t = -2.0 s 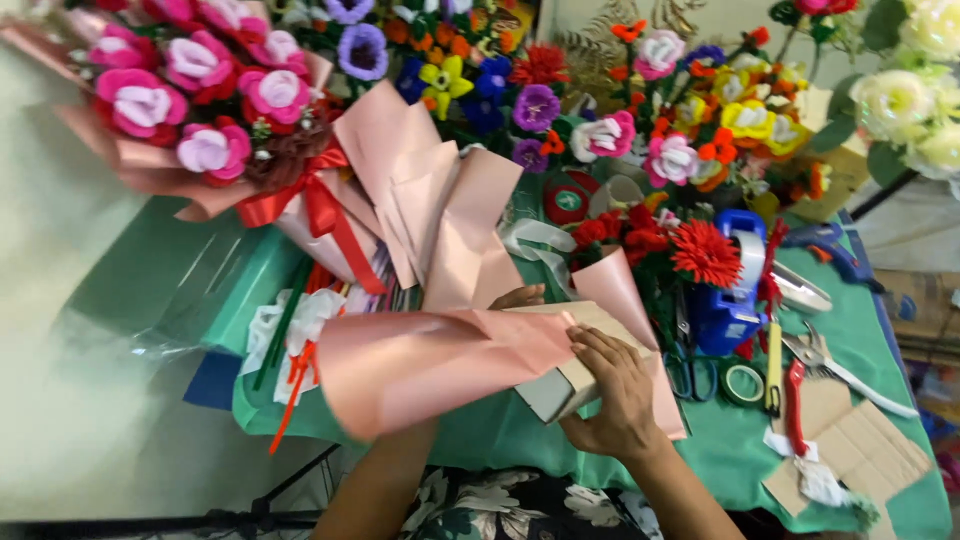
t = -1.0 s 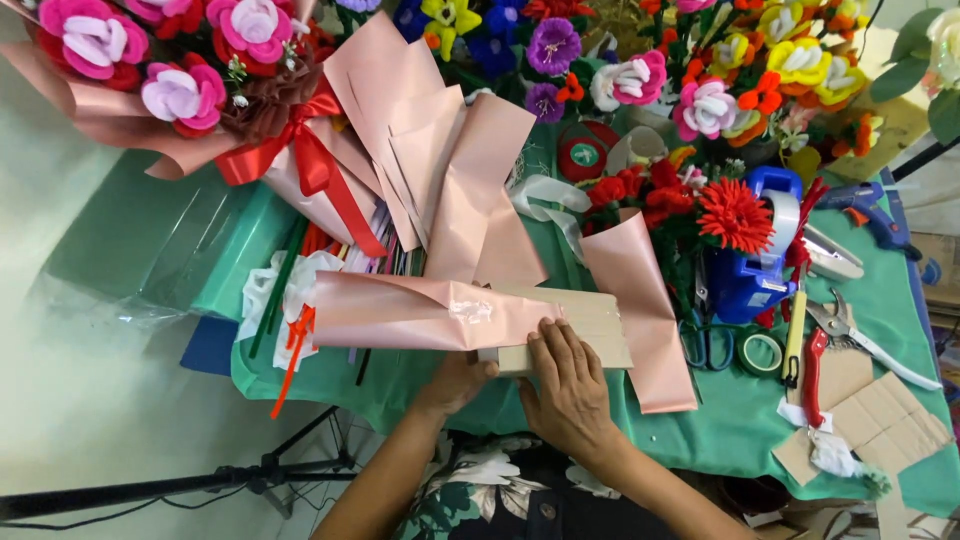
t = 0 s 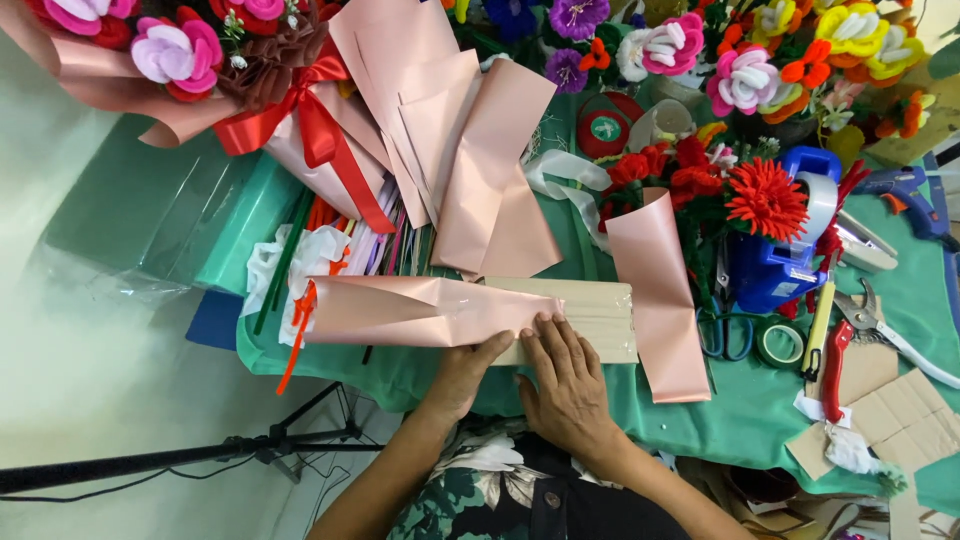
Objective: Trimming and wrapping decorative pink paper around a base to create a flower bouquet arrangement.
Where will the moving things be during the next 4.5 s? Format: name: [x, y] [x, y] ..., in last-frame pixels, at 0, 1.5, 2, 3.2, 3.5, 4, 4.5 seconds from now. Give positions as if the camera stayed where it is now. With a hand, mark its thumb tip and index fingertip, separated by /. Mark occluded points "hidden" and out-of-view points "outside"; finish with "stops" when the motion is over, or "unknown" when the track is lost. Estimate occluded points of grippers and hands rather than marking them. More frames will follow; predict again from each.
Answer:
cardboard base with pink paper attached: [483, 316] [501, 335] [593, 273] stops
wrapped pink flower bouquet with red bow: [225, 63] [225, 63] [221, 59] [143, 39] [154, 56] [163, 34] [160, 28]
left hand: [509, 336]/[498, 302] [506, 393]/[504, 360] [294, 172]/[244, 159] [224, 142]/[192, 106] [221, 129]/[203, 90] [208, 105]/[213, 64] [274, 127]/[220, 106]
right hand: [521, 372]/[526, 329] [545, 413]/[543, 351] [610, 381]/[632, 313] stops

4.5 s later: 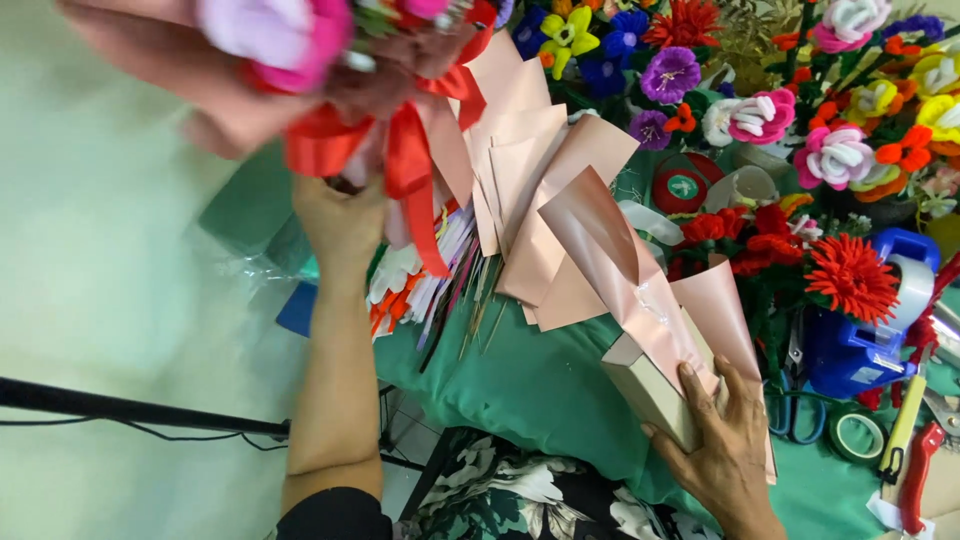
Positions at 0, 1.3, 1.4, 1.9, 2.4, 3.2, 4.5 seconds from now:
wrapped pink flower bouquet with red bow: [330, 75] [359, 112] [361, 112] [366, 103] [360, 107] [324, 103] [357, 109]
left hand: [389, 155]/[352, 135] [395, 202]/[340, 182] [405, 210]/[340, 186] [411, 212]/[350, 193] [421, 211]/[363, 193] [410, 196]/[350, 166] [416, 194]/[365, 168]

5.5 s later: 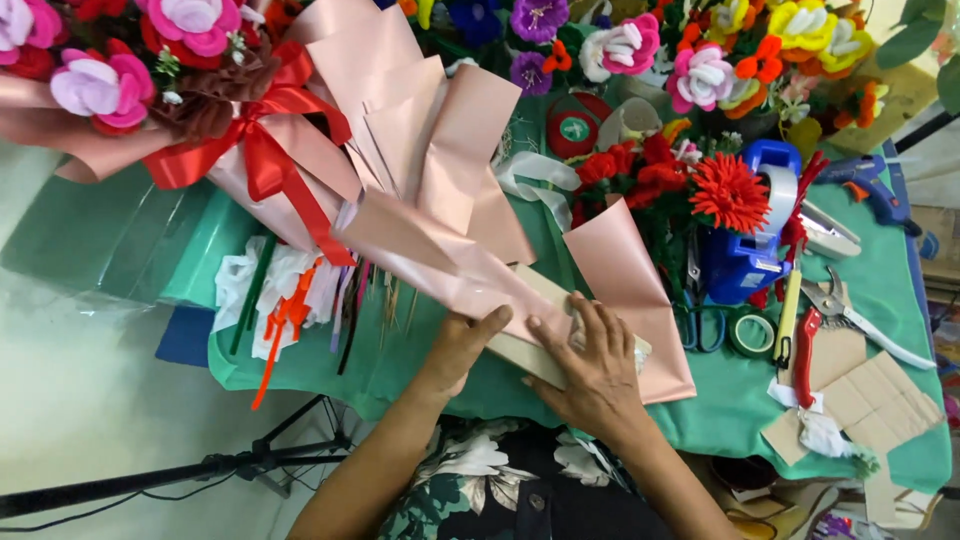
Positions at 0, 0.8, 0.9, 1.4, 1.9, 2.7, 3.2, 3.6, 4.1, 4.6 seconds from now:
cardboard base with pink paper attached: [502, 303] [484, 303] [482, 302] [482, 308] [482, 307] [538, 319] [526, 326] [525, 324] [501, 310] [488, 308]
left hand: [514, 310]/[498, 276] [492, 308]/[489, 299] [488, 306]/[487, 292] [484, 314]/[484, 298] [496, 318]/[488, 291] [341, 231]/[369, 203] [375, 241]/[390, 240] [342, 237]/[367, 214] [511, 352]/[519, 319] [507, 332]/[499, 285]
right hand: [527, 373]/[531, 319] [516, 387]/[518, 333] [513, 387]/[515, 332] [514, 389]/[508, 332] [507, 393]/[503, 324] [574, 404]/[575, 345] [570, 415]/[564, 358] [567, 417]/[562, 357] [537, 399]/[536, 337] [520, 396]/[523, 335]

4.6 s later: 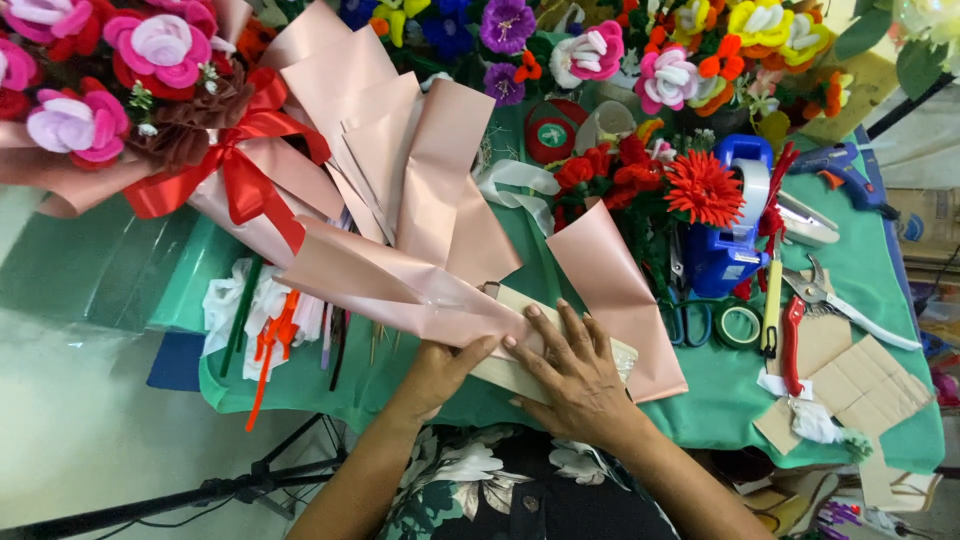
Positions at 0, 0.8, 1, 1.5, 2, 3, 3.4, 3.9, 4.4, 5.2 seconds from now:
cardboard base with pink paper attached: [473, 315] [463, 314] [461, 315] [462, 313] [471, 315] [467, 362] [457, 373] [441, 381] stops
folded pink paper sheet: [617, 297] [617, 297] [617, 297] [617, 297] [617, 297] [613, 300] [616, 256] [439, 153] [466, 54] [477, 154]
folded pink paper sheet: [447, 183] [447, 183] [447, 183] [447, 183] [447, 183] [447, 183] [447, 183] [447, 183] [516, 145] [523, 202]
left hand: [492, 338]/[483, 292] [476, 338]/[461, 300] [477, 346]/[467, 308] [481, 340]/[469, 305] [483, 329]/[480, 314] [463, 371]/[455, 337] [462, 389]/[459, 359] [457, 403]/[442, 343] [455, 402]/[443, 347] [450, 399]/[435, 342]
right hand: [509, 401]/[507, 340] [515, 380]/[508, 343] [516, 381]/[510, 343] [521, 374]/[514, 337] [547, 364]/[542, 323] [646, 319]/[651, 297] [644, 264]/[648, 257] [455, 193]/[461, 194] [528, 56]/[511, 22] [506, 156]/[510, 154]

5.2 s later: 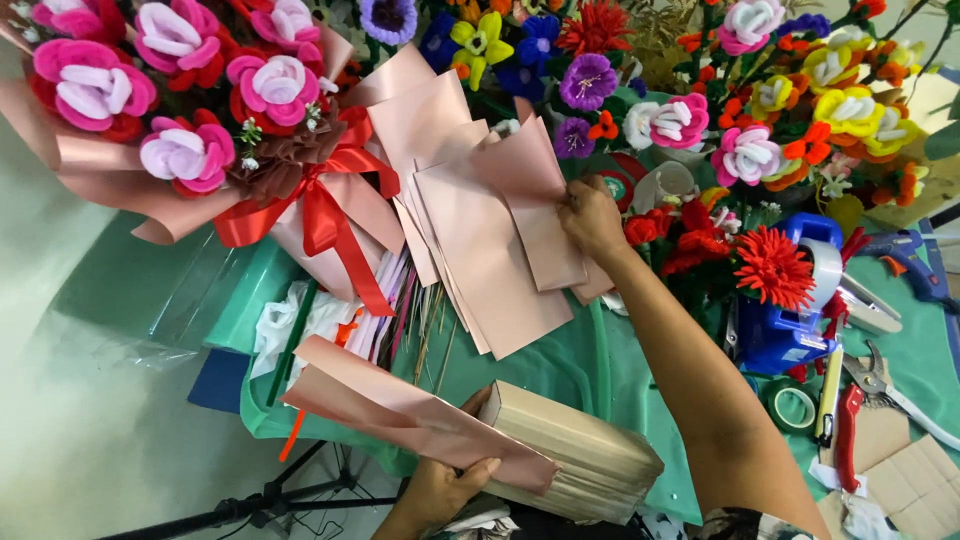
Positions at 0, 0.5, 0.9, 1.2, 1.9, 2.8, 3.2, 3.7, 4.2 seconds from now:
cardboard base with pink paper attached: [480, 432] [492, 437] [496, 434] [486, 430] [533, 375] [540, 391] stops
folded pink paper sheet: [537, 202] [466, 237] [531, 207] [517, 200] [552, 278] stops
folded pink paper sheet: [578, 255] [552, 203] stops
stack of pink paper sheets: [458, 218] [458, 218] [458, 218] [458, 218] [458, 218] [458, 218] [458, 206] [480, 178] [548, 180]
left hand: [496, 459]/[482, 393] [507, 467]/[498, 397] [512, 461]/[500, 393] [508, 458]/[498, 394] [544, 391]/[538, 370] [532, 461]/[514, 423] [462, 218]/[414, 181] [505, 225]/[474, 189] [528, 244]/[544, 210]
right hand: [566, 207]/[568, 205] [514, 266]/[519, 266] [562, 218]/[566, 223] [542, 221]/[545, 211] [651, 356]/[642, 321] [577, 453]/[560, 398] stops

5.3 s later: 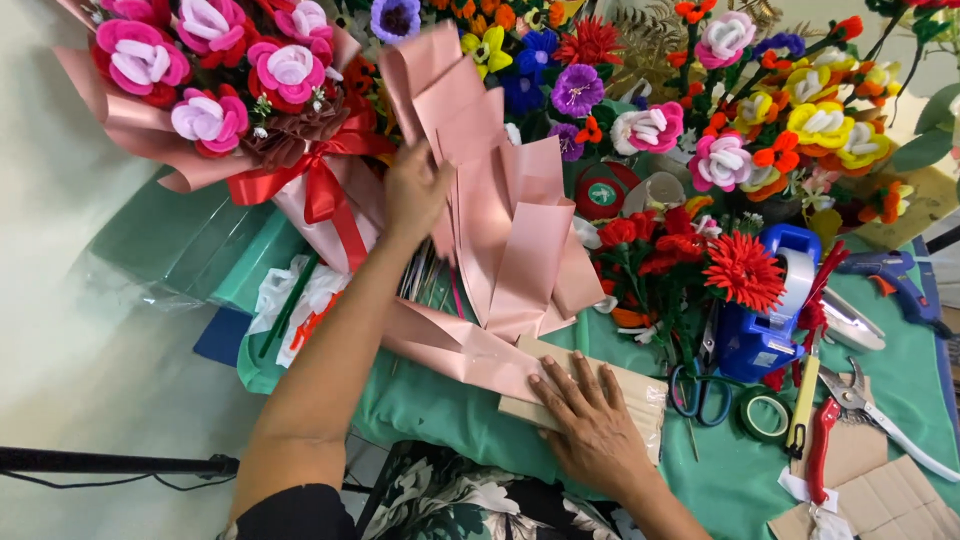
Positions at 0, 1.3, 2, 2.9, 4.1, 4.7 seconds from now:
folded pink paper sheet: [533, 267] [533, 267] [533, 267] [474, 189] [494, 242] [494, 242]
folded pink paper sheet: [546, 195] [546, 195] [546, 195] [546, 195] [546, 195] [524, 177]
stack of pink paper sheets: [454, 143] [446, 152] [459, 178] [448, 231] stops
left hand: [453, 161]/[443, 151] [381, 112]/[381, 144] [496, 206]/[487, 174] [451, 149]/[425, 129] [562, 454]/[564, 382] [554, 443]/[564, 384]
right hand: [541, 432]/[531, 375] [543, 434]/[529, 376] [543, 435]/[531, 378] [544, 433]/[533, 376] [575, 332]/[573, 300] [588, 236]/[575, 209]

